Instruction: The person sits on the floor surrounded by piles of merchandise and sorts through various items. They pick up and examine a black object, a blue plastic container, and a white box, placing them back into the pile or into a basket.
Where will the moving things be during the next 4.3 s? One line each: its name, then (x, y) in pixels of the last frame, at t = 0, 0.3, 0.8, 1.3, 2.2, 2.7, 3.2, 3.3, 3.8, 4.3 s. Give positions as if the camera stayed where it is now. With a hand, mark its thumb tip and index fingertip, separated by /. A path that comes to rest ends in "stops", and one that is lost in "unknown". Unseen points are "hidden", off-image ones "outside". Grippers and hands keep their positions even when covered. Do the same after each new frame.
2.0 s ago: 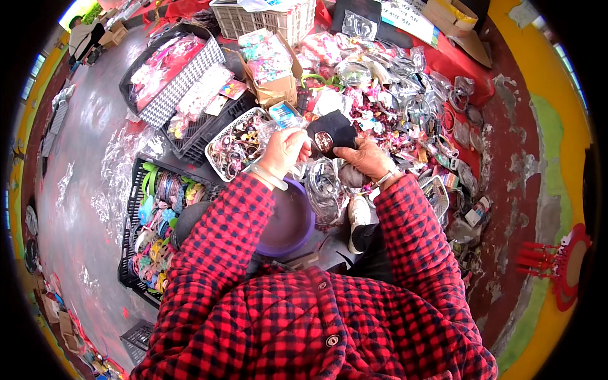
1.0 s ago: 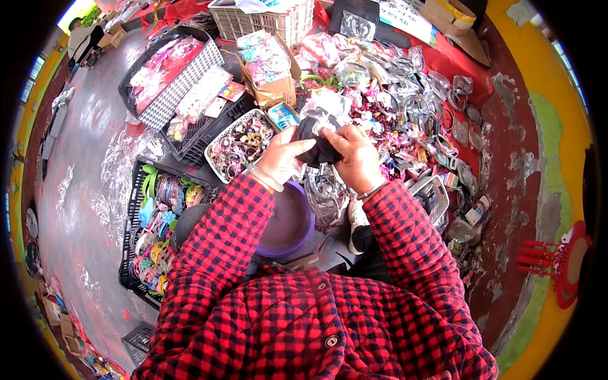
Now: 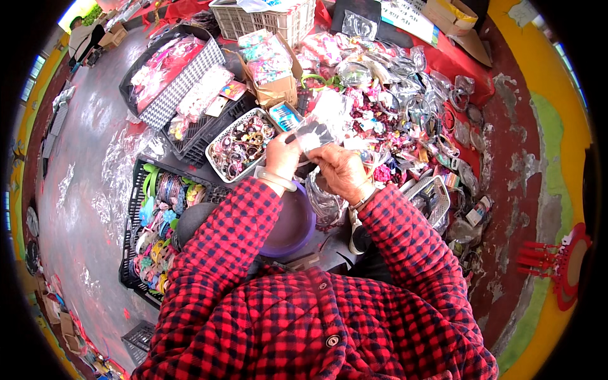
black fabric item with round emblem: (310, 142) (307, 137) (313, 144) (314, 142) (316, 140) (315, 152) (308, 169) (308, 164) stops
small clear plastic bag: (314, 136) (317, 134) (319, 142) (322, 141) (316, 129) (317, 142) (311, 157) (311, 153) (313, 157) (312, 159)
crumpled grey rag: (325, 182) (330, 175) (332, 178) (336, 173) (336, 172) (337, 171) (347, 177) (349, 173) (349, 166) (349, 161)
left hand: (306, 134)/(304, 132) (308, 134)/(311, 130) (308, 143)/(312, 140) (306, 141)/(307, 138) (299, 120)/(297, 106) (305, 129)/(309, 119) (308, 139)/(312, 129) (306, 134)/(308, 126) (307, 141)/(313, 131) (294, 129)/(311, 126)
right hand: (319, 161)/(314, 156) (330, 146)/(325, 143) (328, 147)/(326, 145) (334, 145)/(330, 142) (332, 144)/(324, 135) (331, 142)/(330, 140) (336, 149)/(328, 133) (340, 146)/(332, 133) (350, 130)/(341, 131) (353, 142)/(337, 137)

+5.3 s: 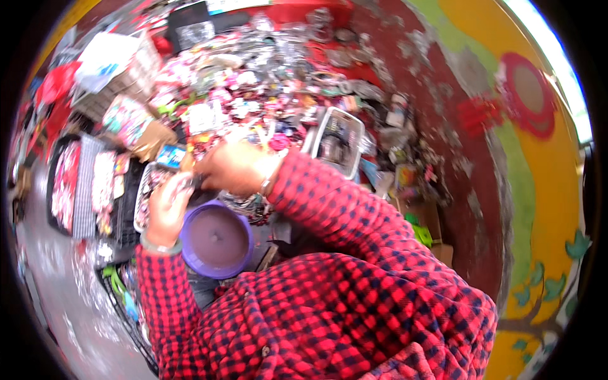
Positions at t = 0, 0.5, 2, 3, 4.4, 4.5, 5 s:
black fabric item with round emblem: (197, 185) (290, 241) hidden hidden hidden hidden hidden
small clear plastic bag: (190, 183) (291, 239) hidden hidden hidden hidden hidden
left hand: (187, 191)/(190, 175) (262, 250)/(272, 240) (232, 233)/(235, 233) (233, 237)/(235, 237) (316, 232)/(316, 202) stops
right hand: (210, 185)/(203, 175) (314, 244)/(321, 234) (402, 206)/(400, 201) (410, 223)/(410, 217) (396, 191)/(396, 189) (390, 187)/(390, 184) (390, 198)/(390, 196)

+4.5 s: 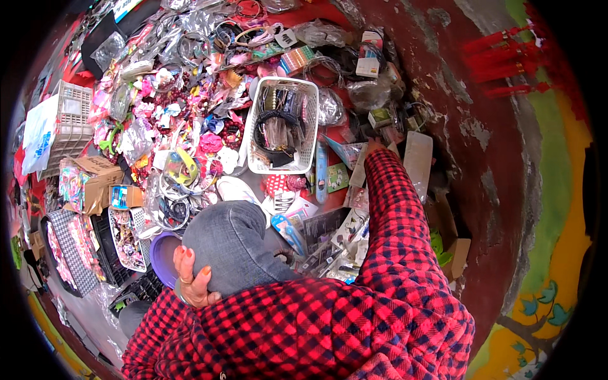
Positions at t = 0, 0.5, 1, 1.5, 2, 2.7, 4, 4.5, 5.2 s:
bagged bundle of thin headbands: hidden hidden hidden hidden (250, 151) (202, 192) stops
small yellow picture box: hidden hidden (373, 182) (356, 179) stops
small black accessory: hidden hidden hidden hidden hidden (395, 115) (354, 117) hidden hidden
right hand: (371, 145)/(372, 140) (372, 160)/(373, 156) (360, 198)/(362, 195) (368, 212)/(372, 205) (262, 180)/(261, 171) (386, 129)/(398, 122) (355, 127)/(357, 120) (398, 126)/(404, 132) (391, 130)/(389, 127)

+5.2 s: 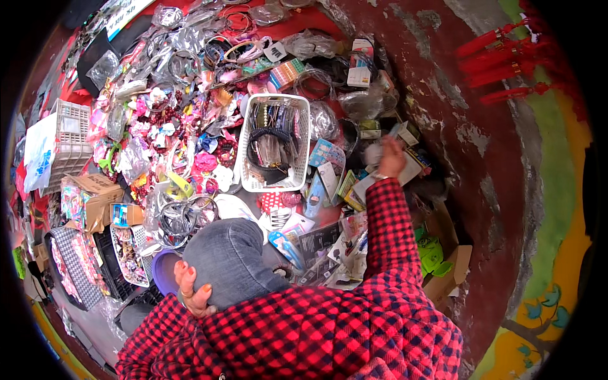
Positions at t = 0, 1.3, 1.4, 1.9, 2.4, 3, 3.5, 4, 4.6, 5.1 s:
crumpled grey rag: (373, 154) (367, 192) (362, 191) (360, 190) (394, 192) hidden hidden hidden hidden hidden
long flat white package with blue header: (404, 171) (383, 173) (379, 167) (374, 150) (432, 169) (405, 164) stops
left hand: (219, 309)/(207, 286) (198, 308)/(190, 285) (198, 308)/(190, 286) (198, 305)/(189, 285) (200, 307)/(192, 285) (206, 300)/(196, 285) unknown
right hand: (386, 141)/(383, 138) (375, 181)/(378, 177) (370, 179)/(374, 174) (368, 171)/(370, 166) (406, 182)/(407, 176) (370, 181)/(375, 179) (375, 178)/(379, 176) (371, 172)/(375, 171) stops

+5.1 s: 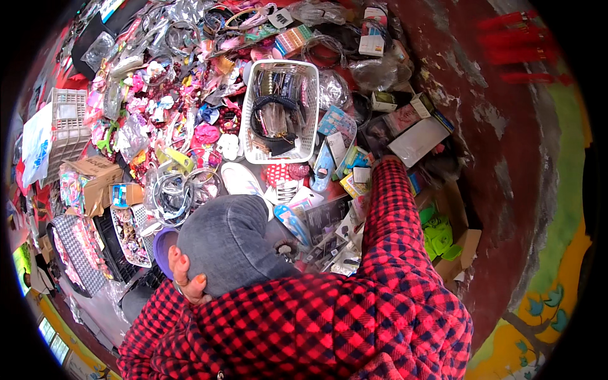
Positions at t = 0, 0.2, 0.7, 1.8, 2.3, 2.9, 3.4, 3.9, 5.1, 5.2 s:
crumpled grey rag: hidden (372, 154) (371, 161) (154, 241) (120, 260) (117, 245) (126, 225) (123, 260) (125, 258) (124, 254)
headset blister pack with blue back: (377, 136) (374, 132) (370, 133) (84, 190) (79, 251) (79, 239) (69, 248) (75, 238) (81, 230) (81, 228)
left hand: (213, 299)/(200, 276) (216, 298)/(201, 275) (210, 292)/(203, 269) (102, 286)/(92, 257) (88, 292)/(81, 277) (89, 280)/(83, 265) (84, 283)/(76, 271) (92, 286)/(80, 271) (98, 271)/(88, 256) (97, 270)/(87, 257)
right hand: (377, 147)/(381, 145) (374, 146)/(378, 145) (375, 148)/(370, 147) (117, 218)/(113, 206) (92, 245)/(91, 239) (85, 225)/(90, 221) (90, 215)/(88, 170) (101, 250)/(94, 237) (102, 248)/(96, 236) (102, 244)/(95, 233)

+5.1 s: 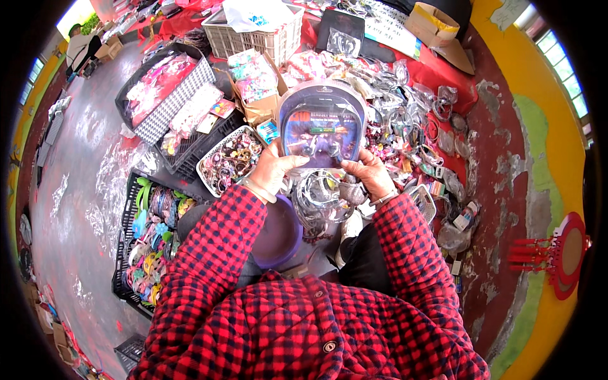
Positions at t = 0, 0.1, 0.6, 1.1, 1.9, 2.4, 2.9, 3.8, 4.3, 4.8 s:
crumpled grey rag: (352, 191) (353, 189) (356, 177) (360, 186) (371, 179) (367, 180) (421, 212) (413, 335) (412, 282) (413, 285)
headset blister pack with blue back: (322, 125) (323, 124) (323, 137) (322, 143) (332, 131) (327, 135) (410, 152) (378, 329) stops
left hand: (305, 159)/(305, 140) (304, 157)/(304, 138) (286, 134)/(303, 138) (286, 162)/(296, 135) (282, 130)/(299, 126) (299, 153)/(301, 140) (272, 144)/(275, 142) (298, 181)/(299, 178) (393, 273)/(399, 263) (396, 266)/(402, 263)
right hand: (345, 163)/(342, 151) (347, 162)/(344, 150) (355, 156)/(357, 141) (359, 156)/(367, 125) (374, 150)/(374, 130) (367, 152)/(367, 134) (435, 187)/(431, 180) (413, 327)/(411, 322) (422, 277)/(421, 283) (423, 277)/(419, 278)

